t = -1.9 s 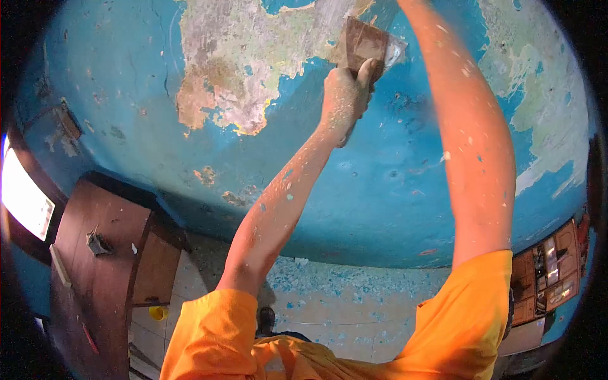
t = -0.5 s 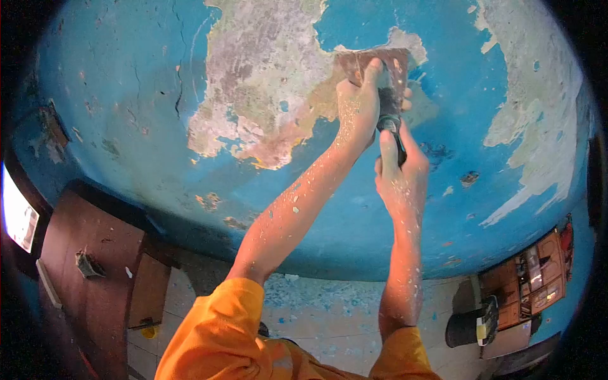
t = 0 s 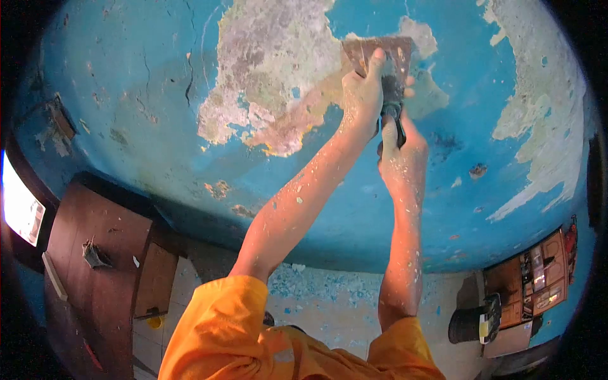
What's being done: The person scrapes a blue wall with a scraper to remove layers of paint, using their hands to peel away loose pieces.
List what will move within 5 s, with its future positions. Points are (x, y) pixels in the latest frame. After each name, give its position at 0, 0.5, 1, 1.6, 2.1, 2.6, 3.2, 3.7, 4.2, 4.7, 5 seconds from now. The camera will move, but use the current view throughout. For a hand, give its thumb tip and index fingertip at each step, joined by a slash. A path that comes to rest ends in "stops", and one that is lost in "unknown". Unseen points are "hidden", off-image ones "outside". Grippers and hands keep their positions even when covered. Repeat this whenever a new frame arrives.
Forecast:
metal paint scraper with black handle: (389, 87) (382, 97) (337, 32) (313, 108) (285, 20) outside (259, 73) (250, 57) (289, 120) (332, 132) (312, 110)
left hand: (380, 49)/(394, 64) (368, 52)/(380, 63) (315, 8)/(340, 18) (304, 75)/(322, 94) outside/(295, 17) outside (245, 53)/(267, 62) (233, 32)/(257, 37) (290, 123)/(284, 123) (330, 137)/(305, 139) (323, 108)/(303, 126)
right hand: (387, 118)/(392, 102) (378, 123)/(383, 110) (335, 57)/(335, 59) (308, 128)/(313, 128) (278, 42)/(302, 36) (230, 21)/(262, 2) (241, 93)/(268, 68) (241, 89)/(267, 66) (260, 133)/(258, 126) (303, 145)/(294, 135) (292, 130)/(285, 118)

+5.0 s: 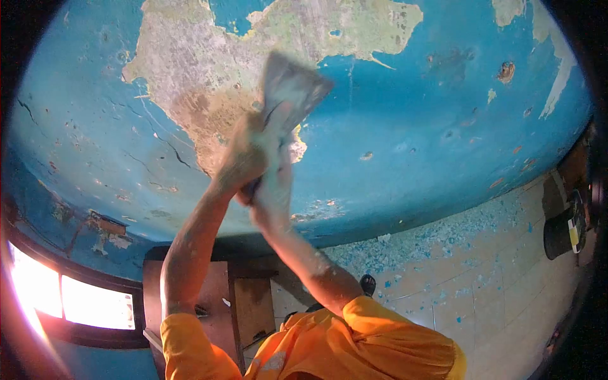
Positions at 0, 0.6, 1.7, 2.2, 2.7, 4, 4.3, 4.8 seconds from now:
metal paint scraper with black handle: (281, 114) (317, 105) (392, 9) outside outside (343, 33) (354, 2) (355, 15)
left hand: (286, 108)/(285, 132) (329, 92)/(325, 126) outside outside outside (364, 7)/outside (358, 5)/outside (361, 15)/outside
right hand: (272, 146)/(263, 136) (330, 144)/(329, 125) outside unknown

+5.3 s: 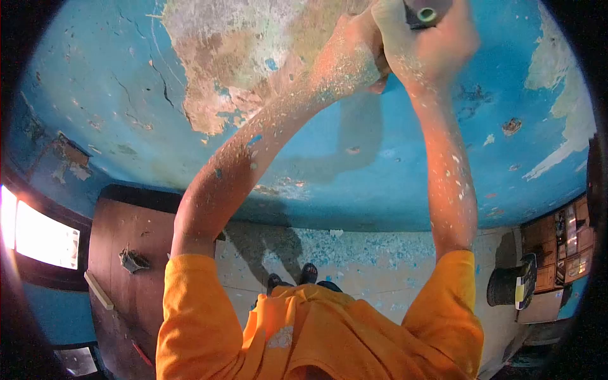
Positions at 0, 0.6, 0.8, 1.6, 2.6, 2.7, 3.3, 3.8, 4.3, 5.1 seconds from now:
metal paint scraper with black handle: (391, 46) (382, 37) (394, 25) (447, 10) (464, 50) (422, 63) (432, 75) (381, 45) (423, 21) (428, 42)
left hand: (418, 31)/(410, 11) (400, 23)/(390, 6) (425, 22)/(415, 4) (455, 6)/outside (490, 56)/(481, 3) (449, 61)/(450, 21) (427, 133)/(447, 131) (388, 47)/(370, 66) (430, 7)/(430, 47) outside

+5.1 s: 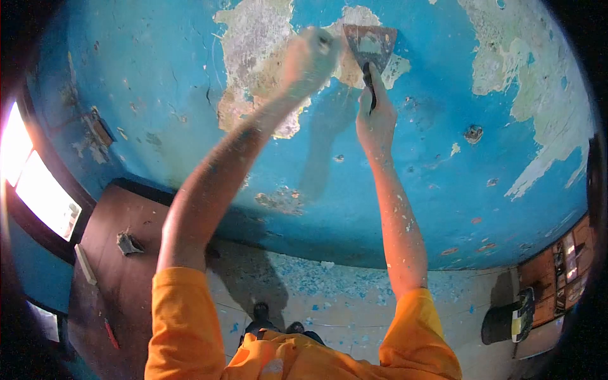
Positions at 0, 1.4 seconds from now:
metal paint scraper with black handle: (370, 63) (345, 10)
left hand: (342, 39)/(330, 39) (268, 13)/outside
right hand: (365, 86)/(375, 62) (341, 21)/outside

